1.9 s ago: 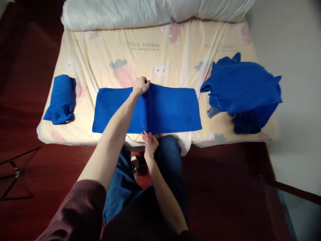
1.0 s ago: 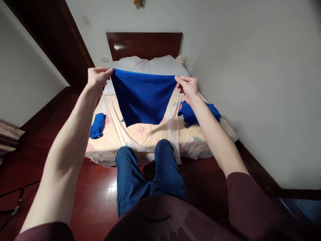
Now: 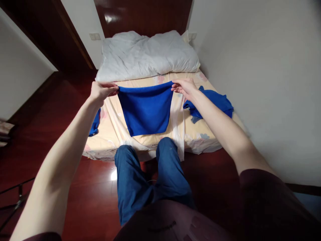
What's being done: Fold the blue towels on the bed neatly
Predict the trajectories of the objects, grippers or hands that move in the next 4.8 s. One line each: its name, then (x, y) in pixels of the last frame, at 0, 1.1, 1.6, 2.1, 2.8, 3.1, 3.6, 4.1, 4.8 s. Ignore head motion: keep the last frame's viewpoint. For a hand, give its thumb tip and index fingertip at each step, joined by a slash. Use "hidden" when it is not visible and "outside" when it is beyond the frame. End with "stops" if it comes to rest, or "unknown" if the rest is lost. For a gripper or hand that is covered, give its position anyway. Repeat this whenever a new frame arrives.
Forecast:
blue towel: (146, 110) (151, 118) stops
left hand: (120, 87)/(117, 85) (136, 133)/(135, 134) (138, 128)/(136, 130) (137, 106)/(135, 107) (137, 105)/(134, 103) (147, 113)/(145, 109) (146, 111)/(143, 107) (150, 125)/(149, 118) (142, 138)/(148, 135)
right hand: (170, 79)/(175, 82) (168, 128)/(171, 130) (166, 124)/(169, 126) (160, 106)/(161, 106) (159, 101)/(160, 102) (152, 110)/(152, 106) (152, 111)/(154, 106) (154, 123)/(153, 115) (167, 134)/(163, 130)

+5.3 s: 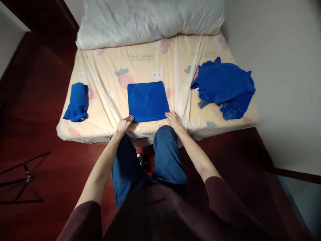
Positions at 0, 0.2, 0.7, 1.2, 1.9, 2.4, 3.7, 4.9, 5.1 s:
left hand: (130, 123)/(136, 119) (130, 126)/(134, 124) (129, 123)/(131, 120) (127, 119)/(128, 121) (128, 119)/(128, 120) (128, 119)/(125, 116) (131, 119)/(131, 115) (130, 116)/(129, 120) (130, 116)/(128, 117)
right hand: (168, 118)/(163, 116) (167, 122)/(163, 120) (170, 121)/(165, 117) (169, 115)/(168, 116) (169, 115)/(170, 116) (171, 115)/(174, 112) (169, 117)/(166, 112) (170, 114)/(170, 118) (170, 114)/(170, 116)

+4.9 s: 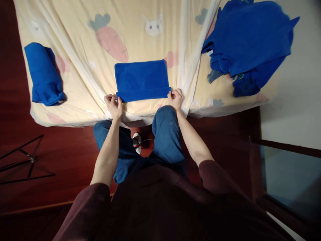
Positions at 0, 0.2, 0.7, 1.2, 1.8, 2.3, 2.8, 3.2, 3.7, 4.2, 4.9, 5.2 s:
blue towel: (142, 81) (142, 81) (142, 81) (142, 80) (142, 87) (143, 87) (143, 86) (143, 86) (144, 94) stops
left hand: (120, 96)/(118, 101) (119, 96)/(117, 98) (129, 102)/(123, 93) (122, 99)/(121, 92) (117, 97)/(115, 94) (117, 98)/(116, 95) (130, 102)/(124, 92) (124, 99)/(121, 92) (117, 97)/(115, 92) (118, 97)/(117, 94) (122, 99)/(122, 91) (122, 99)/(122, 91)
right hand: (169, 91)/(170, 96) (170, 91)/(170, 94) (167, 95)/(166, 88) (170, 94)/(166, 87) (171, 92)/(170, 85) (171, 91)/(169, 84) (165, 95)/(164, 86) (168, 94)/(165, 85) (170, 92)/(169, 85) (169, 90)/(169, 88) (167, 92)/(165, 84) (167, 93)/(165, 85)

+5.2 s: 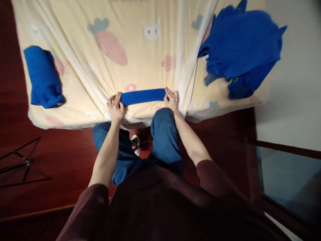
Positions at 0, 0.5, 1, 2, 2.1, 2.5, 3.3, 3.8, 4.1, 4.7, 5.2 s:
blue towel: (143, 96) (142, 96) (141, 94) (139, 89) (134, 86) (111, 91) (70, 93) (63, 86) (65, 87) (61, 83) (54, 75)
left hand: (122, 102)/(121, 94) (114, 124)/(115, 116) (122, 137)/(126, 135) (122, 136)/(126, 134) (121, 136)/(125, 134) (100, 123)/(79, 103) (56, 112)/(57, 108) (49, 102)/(51, 98) (52, 101)/(53, 97) (45, 98)/(28, 88) (122, 161)/(116, 151)
right hand: (166, 96)/(163, 89) (168, 100)/(167, 95) unknown

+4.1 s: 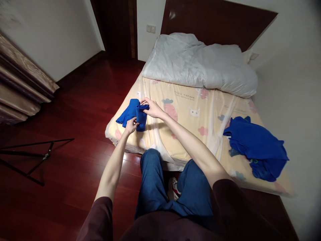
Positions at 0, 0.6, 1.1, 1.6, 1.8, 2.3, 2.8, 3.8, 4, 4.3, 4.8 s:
blue towel: (141, 117) (141, 115) (142, 110) stops
blue towel: hidden hidden hidden hidden hidden (266, 141) (282, 143) (193, 151) (194, 146) (194, 144) (201, 149)
left hand: (139, 123)/(140, 121) (139, 120)/(134, 113) (158, 190)/(155, 176) (162, 171)/(157, 160) (162, 169)/(156, 159) (162, 168)/(156, 158) (161, 171)/(156, 161) (186, 167)/(185, 155) (186, 163)/(184, 154) (184, 157)/(182, 154) (185, 138)/(188, 135)
right hand: (145, 111)/(140, 104) (143, 107)/(142, 93) (197, 184)/(194, 184) (216, 177)/(215, 172) (244, 167)/(245, 163) (266, 154)/(268, 151) (299, 143)/(303, 134) (205, 165)/(201, 157) (201, 164)/(198, 158) (191, 157)/(188, 150) (226, 139)/(221, 135)

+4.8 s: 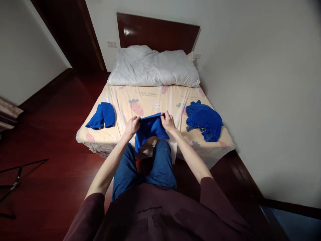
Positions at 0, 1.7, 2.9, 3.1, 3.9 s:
blue towel: (150, 129) (153, 118) (155, 111) (152, 125) (150, 127)
left hand: (137, 124)/(140, 122) (78, 82)/(72, 82) (113, 114)/(113, 113) (115, 134)/(116, 134) (120, 123)/(121, 122)
right hand: (162, 116)/(159, 114) (216, 120)/(216, 117) (193, 121)/(192, 121) (184, 139)/(182, 139) (182, 129)/(181, 128)

